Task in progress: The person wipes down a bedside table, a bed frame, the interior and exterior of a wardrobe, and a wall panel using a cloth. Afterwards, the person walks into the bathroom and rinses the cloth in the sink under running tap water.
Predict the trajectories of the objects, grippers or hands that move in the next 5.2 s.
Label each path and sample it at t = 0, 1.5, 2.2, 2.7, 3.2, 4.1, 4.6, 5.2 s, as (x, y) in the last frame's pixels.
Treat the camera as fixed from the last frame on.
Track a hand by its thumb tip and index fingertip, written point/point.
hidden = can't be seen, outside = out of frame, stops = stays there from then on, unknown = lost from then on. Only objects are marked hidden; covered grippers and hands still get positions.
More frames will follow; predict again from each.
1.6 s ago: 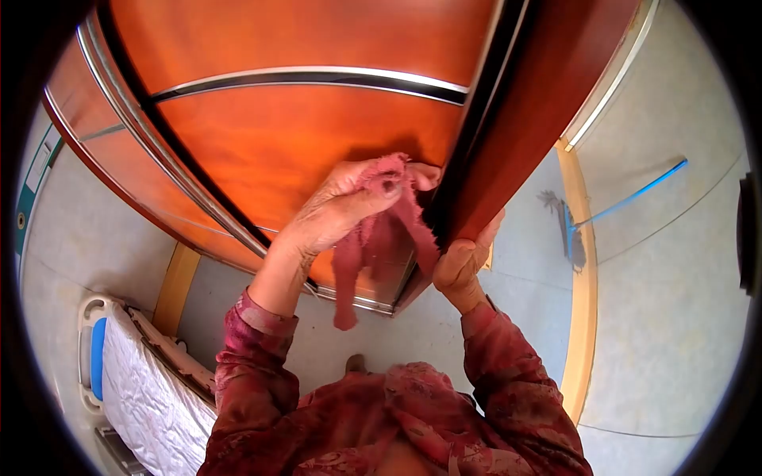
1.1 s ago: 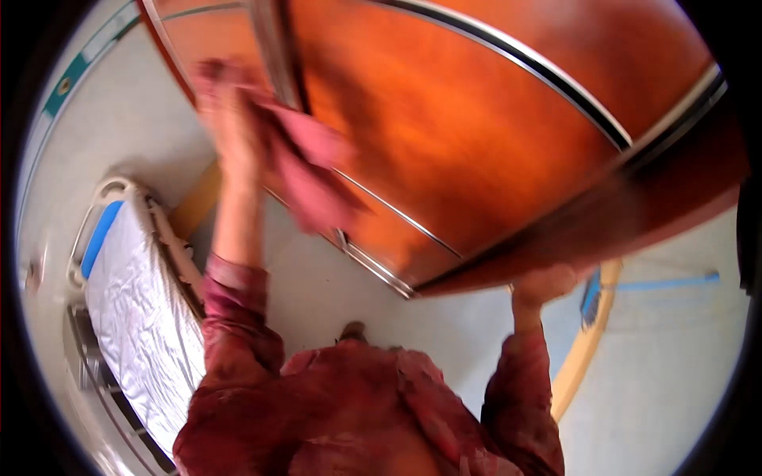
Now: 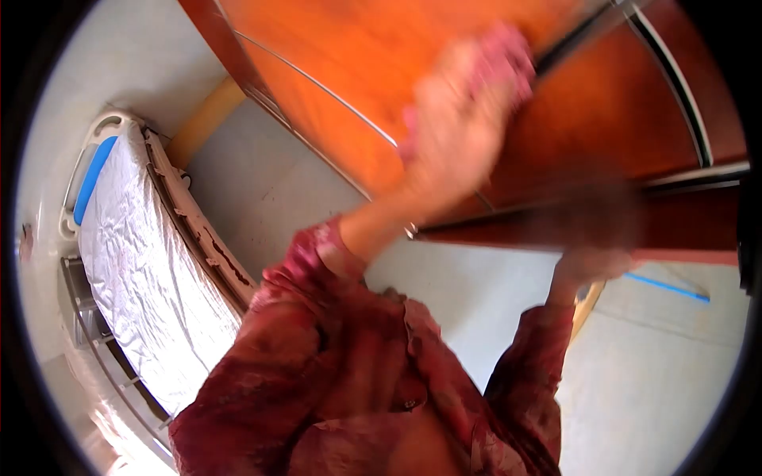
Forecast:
pink cloth: (498, 69) hidden hidden hidden hidden (245, 52) outside hidden
orange wooden sliding wardrobe door: (399, 59) outside outside stops
right hand: (607, 234)/(607, 236) (659, 281)/(677, 245) (652, 299)/(690, 275) (639, 258)/(657, 239) (591, 230)/(607, 231) (701, 224)/(694, 243) (702, 191)/(717, 216) (714, 221)/(722, 230)

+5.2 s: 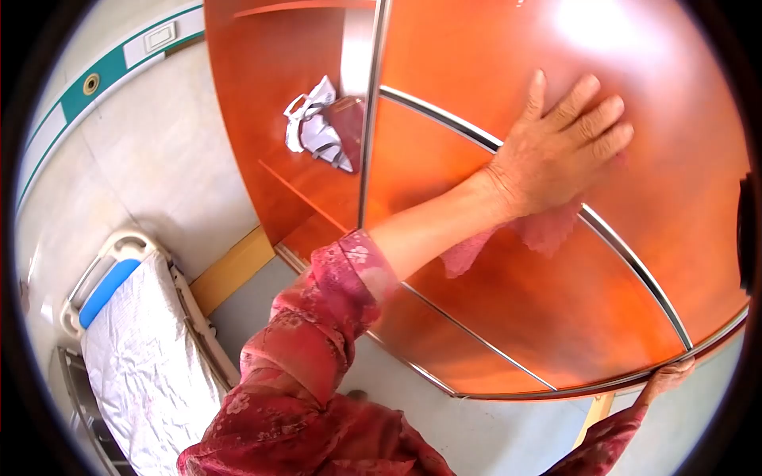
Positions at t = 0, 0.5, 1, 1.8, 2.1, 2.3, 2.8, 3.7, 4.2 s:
pink cloth: (536, 226) (428, 239) (306, 219) (339, 185) (254, 186) (283, 173) (274, 149) (144, 61) (151, 15)
left hand: (598, 168)/(619, 134) (515, 230)/(524, 221) (297, 195)/(303, 189) (167, 281)/(155, 282) (182, 297)/(179, 302) (174, 281)/(170, 286) (192, 264)/(189, 264) (110, 184)/(107, 179) (117, 201)/(118, 208)
right hand: (690, 364)/(696, 357) (617, 362)/(638, 357) (292, 251)/(310, 233) (321, 194)/(339, 189) (267, 183)/(263, 178) (298, 168)/(297, 159) (276, 155)/(275, 150) (147, 68)/(151, 59) (151, 19)/(155, 15)

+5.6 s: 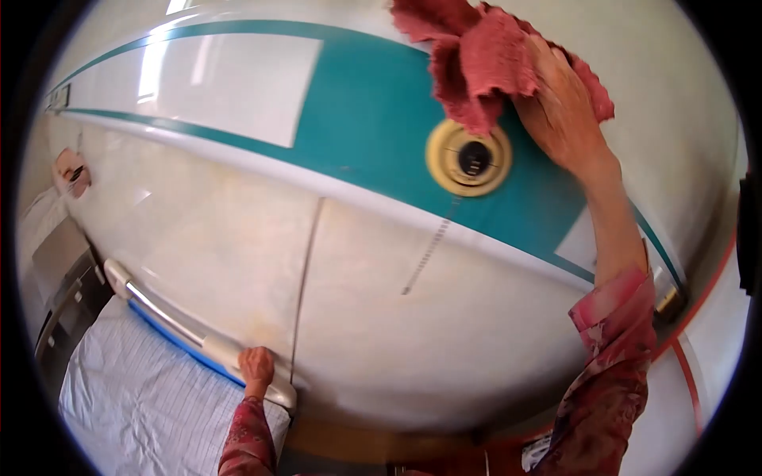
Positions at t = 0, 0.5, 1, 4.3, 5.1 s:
pink cloth: (482, 57) (298, 216) (234, 292) hidden hidden

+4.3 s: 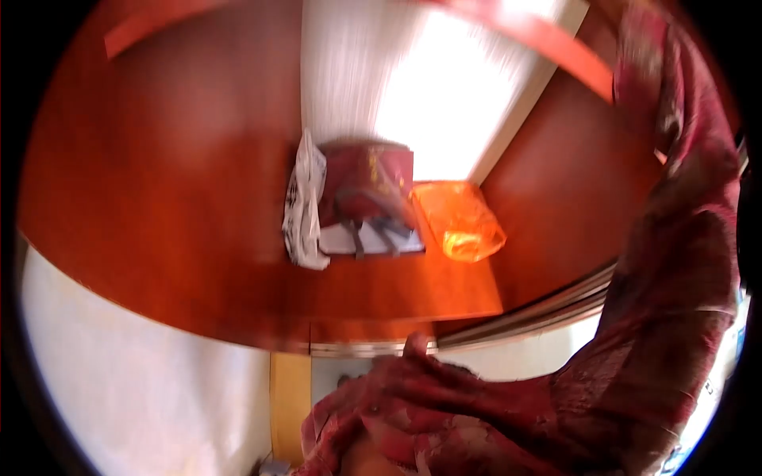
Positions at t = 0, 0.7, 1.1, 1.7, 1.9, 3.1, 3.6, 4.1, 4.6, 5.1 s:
pink cloth: hidden hidden hidden hidden hidden hidden hidden (596, 296) (567, 406) (622, 366)
maroon gift bag with gold lettering: (367, 196) (367, 196) (367, 196) (389, 203) (386, 209) hidden (397, 213) (398, 222) stops
left hand: (281, 429)/(279, 425) (295, 390)/(294, 386) (330, 372)/(330, 371) (374, 203)/(391, 189) (381, 236)/(388, 224) unknown
right hand: outside (397, 138)/(387, 129) (414, 379)/(415, 377) (450, 357)/(451, 354) (464, 334)/(464, 330) unknown

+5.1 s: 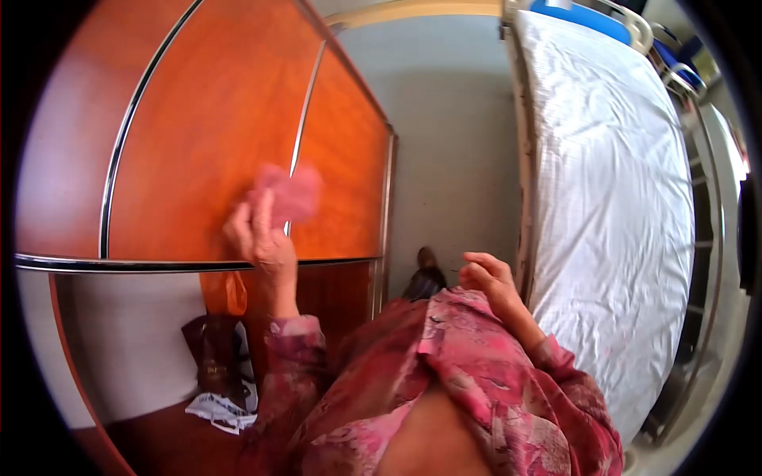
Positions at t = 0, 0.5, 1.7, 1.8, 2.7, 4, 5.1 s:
pink cloth: (283, 195) (280, 114) (329, 50) (323, 30) (354, 6) (319, 5) outside
left hand: (268, 221)/(273, 191) (295, 128)/(293, 111) (340, 56)/(339, 57) (331, 31)/(329, 29) (350, 6)/(348, 3) (312, 4)/(308, 7) outside
right hand: (473, 263)/(466, 255) (501, 168)/(498, 168) (526, 36)/(523, 40) (520, 37)/(518, 40) outside outside outside

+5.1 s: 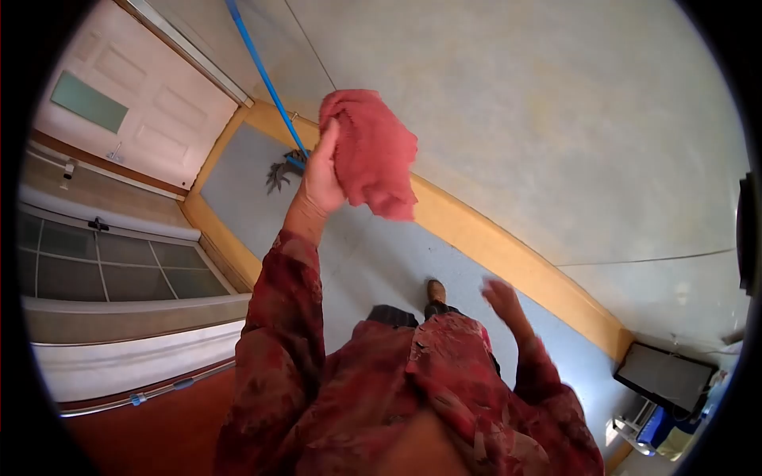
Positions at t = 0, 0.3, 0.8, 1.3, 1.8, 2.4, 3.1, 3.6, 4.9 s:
pink cloth: (371, 149) (390, 98) (278, 63) (295, 14) (313, 67) (272, 75) (143, 146) (75, 202) hidden
left hand: (320, 127)/(354, 121) (394, 130)/(403, 108) (278, 110)/(281, 95) (272, 96)/(276, 89) (233, 98)/(237, 97) (153, 185)/(156, 185) (104, 215)/(106, 216) (97, 219)/(98, 219) unknown
right hand: (481, 301)/(481, 288) (415, 88)/(384, 88) (278, 51)/(285, 43) outside (298, 63)/(295, 62) (261, 67)/(265, 64) (141, 140)/(143, 148) (76, 192)/(72, 196) unknown

